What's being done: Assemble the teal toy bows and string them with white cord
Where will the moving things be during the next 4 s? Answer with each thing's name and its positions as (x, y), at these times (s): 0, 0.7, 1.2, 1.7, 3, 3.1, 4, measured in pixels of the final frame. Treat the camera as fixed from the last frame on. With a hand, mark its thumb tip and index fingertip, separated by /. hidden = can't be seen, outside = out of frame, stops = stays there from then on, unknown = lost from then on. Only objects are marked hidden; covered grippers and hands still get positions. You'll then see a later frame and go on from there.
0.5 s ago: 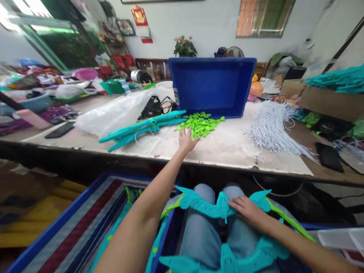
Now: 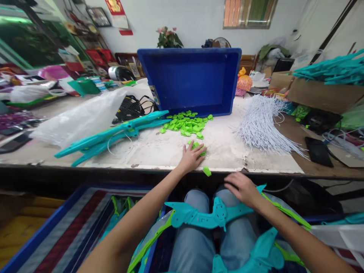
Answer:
teal toy bow with green tips: (219, 215) (219, 215) (219, 215) (219, 215) (211, 219) (213, 220) (219, 218)
small green plastic cap: hidden hidden (207, 151) (218, 153) (212, 213) (214, 214) (219, 216)
left hand: (203, 158)/(207, 149) (202, 153)/(205, 146) (201, 151)/(203, 151) (207, 151)/(209, 152) (213, 204)/(214, 204) (214, 205)/(215, 202) (220, 206)/(220, 201)
right hand: (227, 185)/(224, 183) (211, 156)/(209, 153) (208, 151)/(206, 151) (218, 150)/(216, 151) (212, 223)/(209, 215) (214, 222)/(211, 216) (216, 200)/(214, 192)

